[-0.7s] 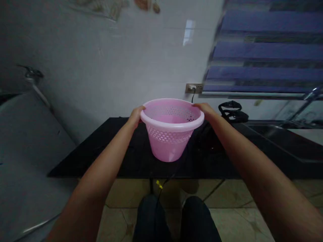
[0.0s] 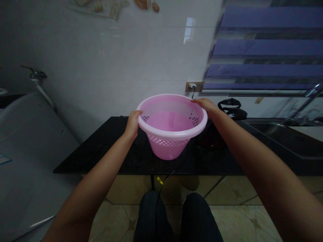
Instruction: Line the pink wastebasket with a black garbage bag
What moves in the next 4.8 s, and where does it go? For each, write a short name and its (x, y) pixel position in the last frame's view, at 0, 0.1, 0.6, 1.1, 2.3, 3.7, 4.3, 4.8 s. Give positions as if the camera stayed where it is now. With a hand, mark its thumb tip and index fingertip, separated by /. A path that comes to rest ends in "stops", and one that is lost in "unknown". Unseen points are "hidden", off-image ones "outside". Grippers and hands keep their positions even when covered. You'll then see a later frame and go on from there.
pink plastic wastebasket: (171, 126) (171, 126) (176, 126) (178, 130) (179, 134) (181, 137) stops
right hand: (192, 102)/(190, 104) (192, 101)/(191, 103) (198, 101)/(197, 101) (203, 103)/(199, 101) (204, 106)/(201, 102) (204, 111)/(199, 105) stops

